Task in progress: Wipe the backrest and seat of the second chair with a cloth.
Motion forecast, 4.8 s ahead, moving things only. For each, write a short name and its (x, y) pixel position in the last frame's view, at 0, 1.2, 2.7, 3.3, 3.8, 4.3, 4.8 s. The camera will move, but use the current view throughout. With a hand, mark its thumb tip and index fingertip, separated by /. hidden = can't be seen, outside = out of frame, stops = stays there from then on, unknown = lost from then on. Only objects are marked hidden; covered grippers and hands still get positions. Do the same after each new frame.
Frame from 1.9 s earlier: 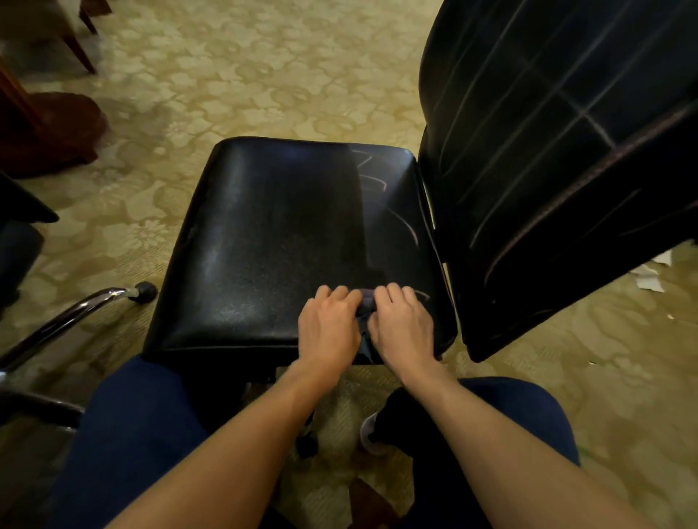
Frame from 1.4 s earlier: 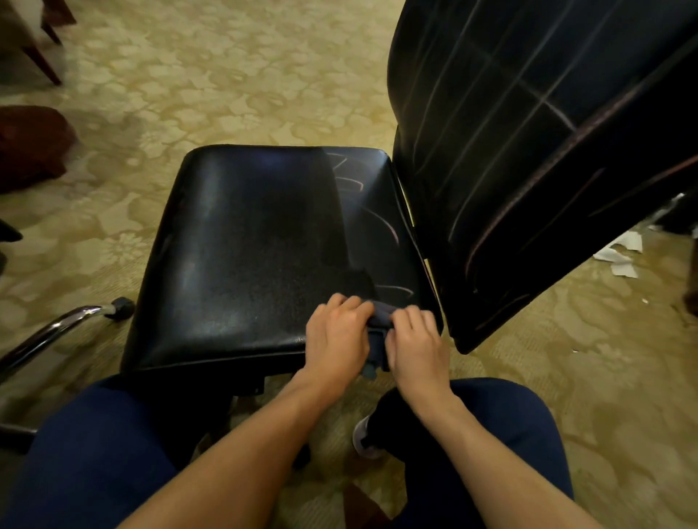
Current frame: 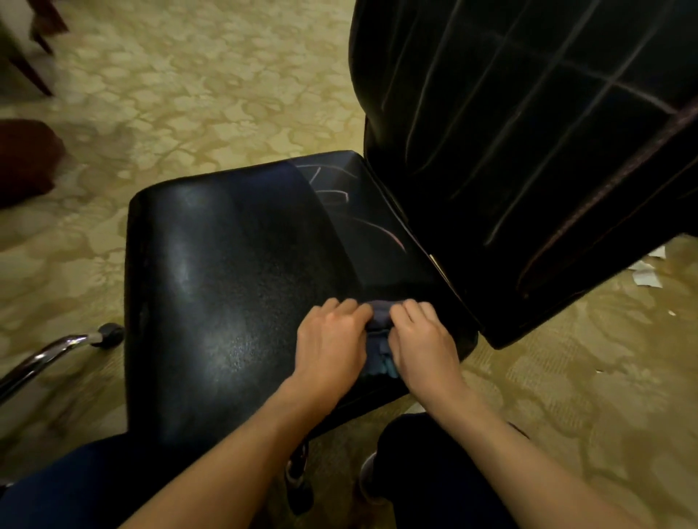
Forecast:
dark blue-gray cloth: (378, 333) (326, 168) (333, 160) (396, 244) (390, 237) (427, 267) (472, 312)
left hand: (357, 334)/(364, 327) (314, 157)/(320, 155) (333, 149)/(333, 145) (400, 226)/(408, 221) (394, 224)/(399, 208) (424, 254)/(433, 247) (482, 299)/(487, 288)
right hand: (396, 335)/(395, 329) (339, 154)/(335, 151) (345, 146)/(342, 140) (415, 239)/(415, 230) (399, 243)/(403, 232) (438, 268)/(443, 252) (479, 318)/(477, 314)

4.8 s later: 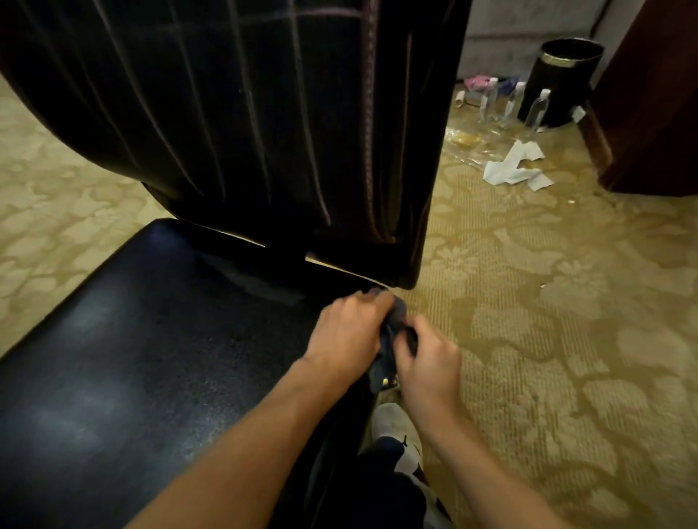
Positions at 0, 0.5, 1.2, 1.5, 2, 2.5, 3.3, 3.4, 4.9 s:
dark blue-gray cloth: (390, 333) (379, 307) (235, 258) (286, 281) (185, 268) (254, 253) (399, 361) (396, 358) outside
black leather swivel chair with chalk marks: (273, 229) (273, 229) (273, 229) (273, 229) (273, 229) (273, 229) (273, 229) (273, 229) (300, 317)
left hand: (392, 317)/(393, 300) (366, 293)/(369, 284) (227, 254)/(226, 240) (270, 289)/(272, 280) (170, 256)/(165, 243) (242, 241)/(244, 230) (393, 387)/(396, 369) (388, 376)/(393, 356) outside
right hand: (402, 334)/(398, 331) (392, 301)/(388, 295) (252, 242)/(243, 231) (298, 275)/(291, 268) (188, 243)/(179, 234) (262, 237)/(256, 227) (402, 373)/(404, 374) (404, 360)/(405, 361) outside

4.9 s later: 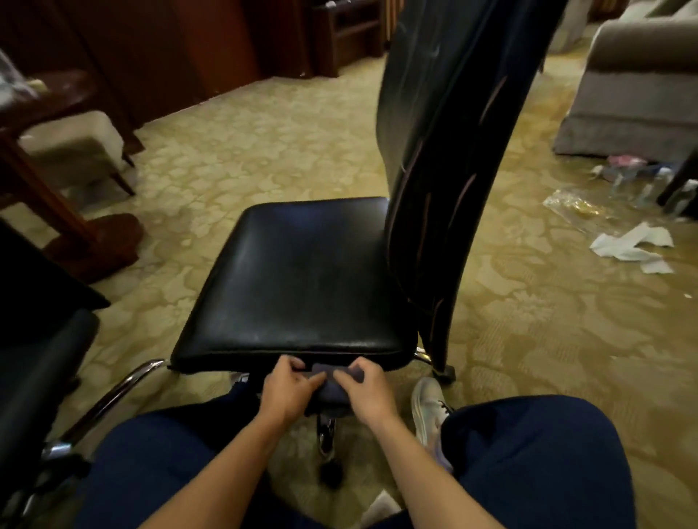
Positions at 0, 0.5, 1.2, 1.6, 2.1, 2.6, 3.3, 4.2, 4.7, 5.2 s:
dark blue-gray cloth: (329, 389) (348, 403) (101, 133) outside outside outside outside (147, 266) (2, 135) (105, 281)
black leather swivel chair with chalk marks: (387, 240) (343, 242) (295, 279) (307, 269) (208, 293) (94, 256) hidden hidden hidden hidden
left hand: (324, 374)/(310, 371) (331, 382)/(332, 373) (28, 94)/outside unknown
right hand: (335, 370)/(343, 380) (360, 367)/(366, 374) (121, 88)/(116, 66) outside outside outside outside/(16, 94) (162, 235)/(189, 243) outside/(78, 106) (123, 249)/(165, 258)

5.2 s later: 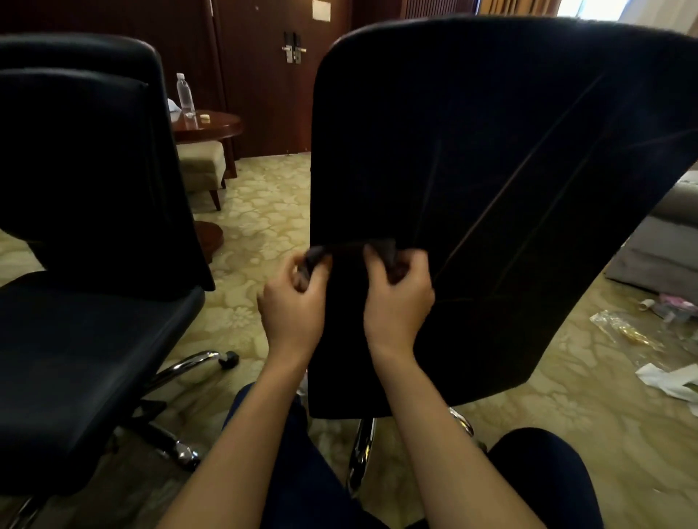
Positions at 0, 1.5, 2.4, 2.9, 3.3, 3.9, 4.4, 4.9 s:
dark blue-gray cloth: (349, 262) (317, 330) (335, 427) (335, 417) (336, 415) (343, 403) (362, 414) (356, 371)
left hand: (326, 257)/(320, 269) (300, 320)/(287, 294) (320, 422)/(304, 413) (322, 418)/(321, 419) (320, 409)/(321, 406) (327, 395)/(327, 391) (353, 410)/(350, 402) (341, 367)/(335, 362)
right hand: (374, 246)/(387, 259) (336, 324)/(350, 327) (349, 418)/(356, 414) (352, 406)/(359, 400) (350, 412)/(355, 403) (361, 396)/(368, 393) (371, 411)/(373, 401) (369, 366)/(384, 363)

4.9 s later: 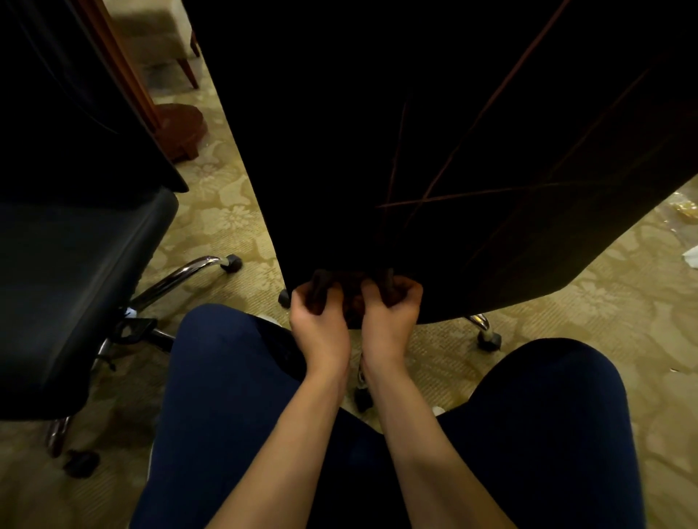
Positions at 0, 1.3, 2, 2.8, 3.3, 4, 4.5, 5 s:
dark blue-gray cloth: (352, 288) (357, 262) (375, 257) (408, 275) (396, 306) (411, 311) (422, 304) (435, 279)
left hand: (333, 285)/(325, 278) (340, 265)/(312, 264) (356, 262)/(353, 255) (384, 272)/(386, 268) (378, 307)/(375, 302) (394, 314)/(391, 308) (406, 302)/(400, 298) (412, 280)/(410, 276)
right hand: (368, 282)/(388, 277) (370, 265)/(373, 267) (394, 255)/(397, 257) (427, 272)/(436, 277) (412, 303)/(422, 303) (430, 305)/(439, 308) (445, 298)/(448, 301) (460, 276)/(464, 279)

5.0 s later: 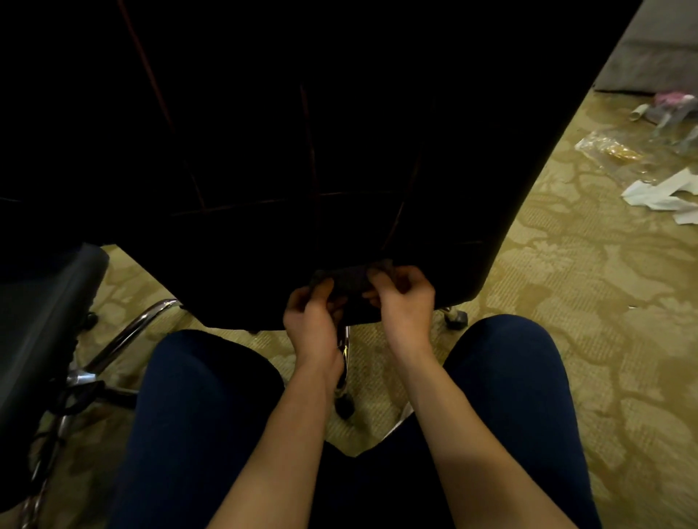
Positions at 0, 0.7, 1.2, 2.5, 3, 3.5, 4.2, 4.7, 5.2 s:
dark blue-gray cloth: (351, 279) (356, 278) (373, 307) (461, 291) (464, 290) (452, 280) (439, 249) (361, 223) (299, 221)
left hand: (331, 285)/(327, 281) (338, 284)/(331, 279) (360, 315)/(354, 309) (446, 297)/(445, 290) (447, 294)/(440, 289) (435, 282)/(434, 280) (413, 245)/(412, 245) (329, 226)/(329, 226) (266, 225)/(267, 224)
right hand: (374, 271)/(379, 273) (378, 268)/(381, 270) (392, 295)/(400, 291) (480, 280)/(484, 286) (482, 282)/(488, 287) (473, 273)/(475, 275) (466, 231)/(470, 233) (388, 204)/(397, 201) (323, 207)/(330, 203)

